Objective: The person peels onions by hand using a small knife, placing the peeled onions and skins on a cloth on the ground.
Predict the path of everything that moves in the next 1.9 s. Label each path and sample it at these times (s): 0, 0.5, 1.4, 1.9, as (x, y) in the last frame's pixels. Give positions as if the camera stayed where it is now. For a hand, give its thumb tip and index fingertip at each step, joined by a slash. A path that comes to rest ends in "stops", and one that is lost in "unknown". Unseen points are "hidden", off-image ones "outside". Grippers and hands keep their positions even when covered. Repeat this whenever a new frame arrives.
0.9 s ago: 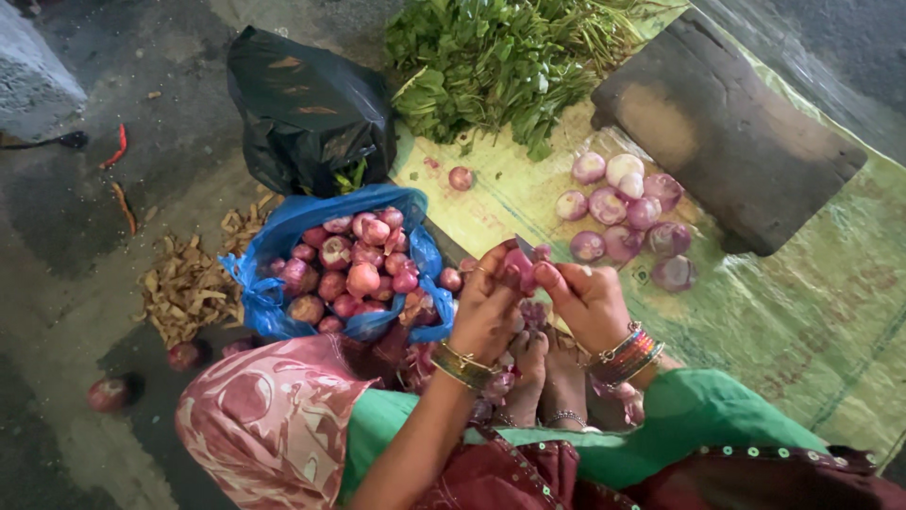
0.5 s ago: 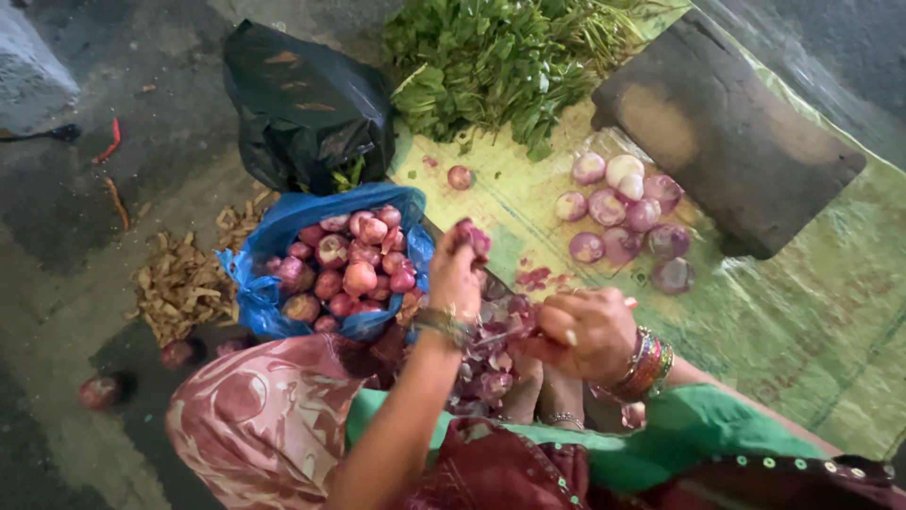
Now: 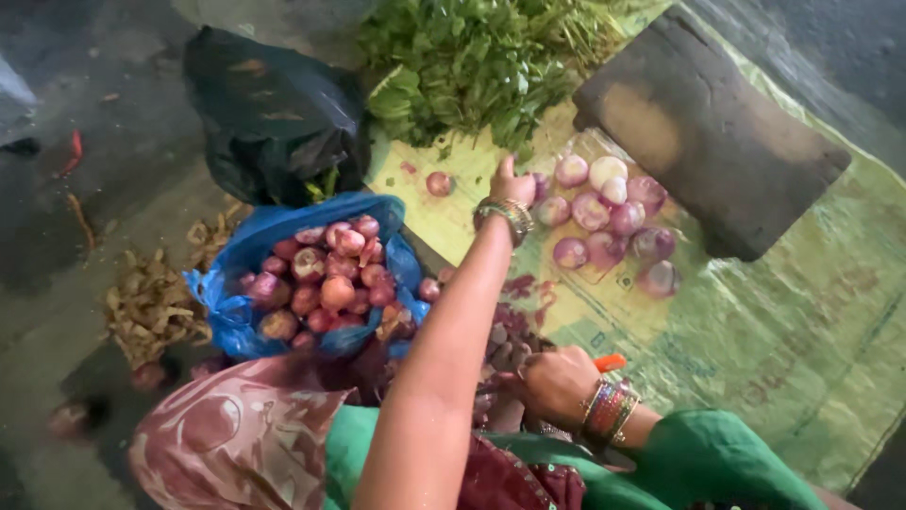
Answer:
small knife with orange handle: (602, 364) (501, 352) (523, 286) (520, 283)
small unpeeled red onion: (439, 183) (434, 196) (515, 327) (509, 326)
left hand: (529, 169)/(514, 149) (433, 217)/(444, 200) (535, 318)/(515, 290) (509, 311)/(524, 278)
right hand: (503, 384)/(544, 395) (498, 380)/(529, 360) (525, 340)/(542, 319) (533, 302)/(521, 318)

